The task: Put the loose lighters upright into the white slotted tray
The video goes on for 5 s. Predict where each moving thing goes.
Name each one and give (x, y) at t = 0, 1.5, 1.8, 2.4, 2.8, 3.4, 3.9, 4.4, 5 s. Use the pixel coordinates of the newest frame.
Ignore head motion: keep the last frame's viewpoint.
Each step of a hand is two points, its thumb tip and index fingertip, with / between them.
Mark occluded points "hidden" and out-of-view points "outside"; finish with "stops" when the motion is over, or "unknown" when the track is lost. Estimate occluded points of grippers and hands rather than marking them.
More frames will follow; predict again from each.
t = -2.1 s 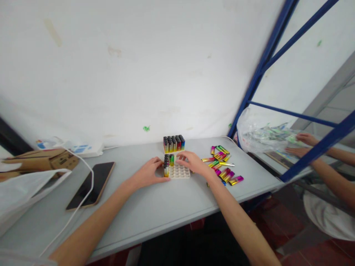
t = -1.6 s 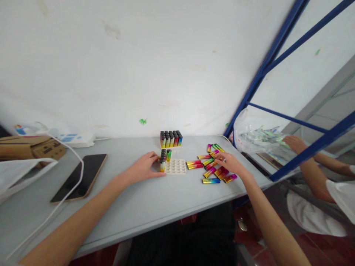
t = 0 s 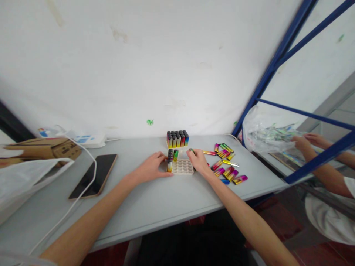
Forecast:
green and gold lighter: (191, 151) (175, 156) (175, 156) (175, 156) (175, 156) (175, 156) (175, 156) (175, 156) hidden
blue and gold lighter: (224, 181) hidden (218, 182) (189, 156) (183, 155) (184, 155) (179, 158) (179, 159) (176, 159)
right hand: (186, 149)/(192, 158) (191, 164)/(191, 167) (223, 185)/(218, 180) (187, 151)/(190, 157) (184, 146)/(182, 158) (185, 147)/(181, 158) (178, 156)/(182, 160) (176, 160)/(180, 163) (177, 165)/(182, 165)

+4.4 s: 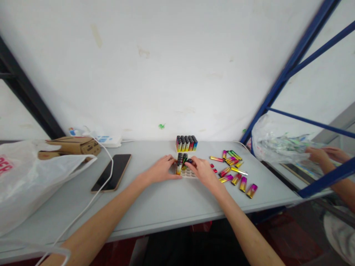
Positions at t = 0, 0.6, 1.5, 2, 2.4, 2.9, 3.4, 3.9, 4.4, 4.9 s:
magenta and gold lighter: (243, 184) (243, 184) (233, 172) (218, 155) (198, 157) (201, 161) (197, 162) (191, 161) (186, 165) (184, 165)
right hand: (185, 163)/(188, 166) (185, 168)/(190, 169) (231, 173)/(233, 168) (217, 154)/(218, 147) (197, 151)/(195, 156) (199, 148)/(199, 163) (195, 153)/(198, 165) (190, 159)/(188, 159) (187, 167)/(183, 164) (204, 165)/(205, 164)

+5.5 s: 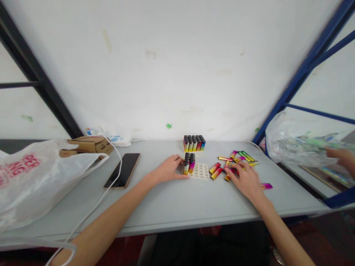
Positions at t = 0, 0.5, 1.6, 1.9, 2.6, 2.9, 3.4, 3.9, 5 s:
magenta and gold lighter: hidden (231, 165) (205, 164) (203, 161) (192, 167) (189, 169) stops
red and gold lighter: (214, 168) (214, 168) (214, 168) (214, 168) (214, 168) (214, 168) (224, 170) (213, 150) (201, 160)
pink-red and gold lighter: (229, 176) (227, 171) (243, 177) stops
left hand: (190, 178)/(185, 166) (190, 178)/(185, 166) (190, 178)/(185, 167) (189, 178)/(184, 167) (190, 178)/(185, 166) (189, 179)/(185, 166) (189, 178)/(185, 166) (186, 179)/(182, 167) (183, 182)/(179, 169)
right hand: (228, 170)/(231, 168) (225, 160)/(226, 158) (197, 160)/(202, 170) (198, 159)/(201, 167) (191, 168)/(199, 173) (216, 158)/(221, 156) (220, 155)/(222, 156) (210, 146)/(209, 148) (196, 155)/(198, 162)

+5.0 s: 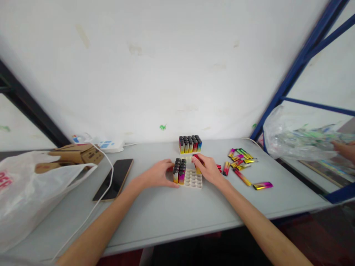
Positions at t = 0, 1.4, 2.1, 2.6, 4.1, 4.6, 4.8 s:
red and gold lighter: (197, 163) (189, 162) (189, 162) (189, 162) (189, 162) hidden hidden
red and gold lighter: (213, 175) (213, 175) (210, 193) (213, 175) (192, 166) (189, 164) (188, 165)
right hand: (192, 158)/(194, 164) (209, 153)/(208, 159) (215, 191)/(208, 184) (208, 181)/(209, 184) (192, 162)/(192, 163) (187, 166)/(192, 167) (198, 166)/(201, 169)

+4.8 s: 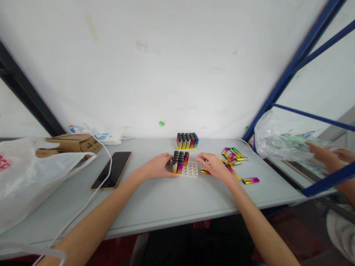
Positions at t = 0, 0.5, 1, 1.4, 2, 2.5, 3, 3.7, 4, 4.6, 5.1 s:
red and gold lighter: (205, 171) (209, 165) (199, 155) (202, 158) (194, 162) (187, 162) (186, 162) (186, 162) (186, 162) (186, 162) hidden
red and gold lighter: (220, 164) (220, 164) (220, 164) (220, 164) (220, 164) (220, 164) (220, 164) (203, 147) (199, 154) (199, 160) (191, 165)
right hand: (195, 160)/(197, 164) (209, 169)/(207, 166) (199, 146)/(197, 154) (196, 154)/(202, 163) (190, 157)/(196, 166) (183, 166)/(189, 169) (217, 160)/(220, 159) (204, 143)/(201, 146) (197, 149)/(197, 157) (198, 149)/(197, 164) (189, 159)/(191, 163)

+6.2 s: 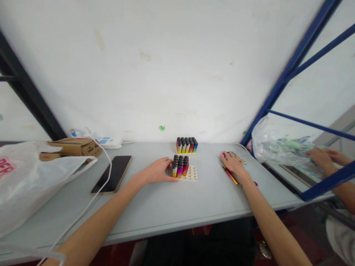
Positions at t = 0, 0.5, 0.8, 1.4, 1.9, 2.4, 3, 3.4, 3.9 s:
green and gold lighter: (225, 157) (215, 158) (212, 156) (212, 156) (207, 153) (207, 159) (215, 150) (202, 157) (204, 162)
pink-red and gold lighter: (231, 176) (227, 175) (227, 176) (221, 175) (221, 175) (221, 175) (221, 175) hidden hidden
magenta and gold lighter: (224, 155) (205, 164) (205, 164) (205, 164) (205, 164) (205, 164) (205, 164) hidden hidden
right hand: (222, 155)/(224, 152) (220, 153)/(217, 150) (225, 161)/(223, 159) (235, 158)/(233, 157) (208, 154)/(208, 151) (208, 156)/(205, 157) (213, 144)/(211, 149) (193, 157)/(198, 161) (195, 161)/(201, 168)

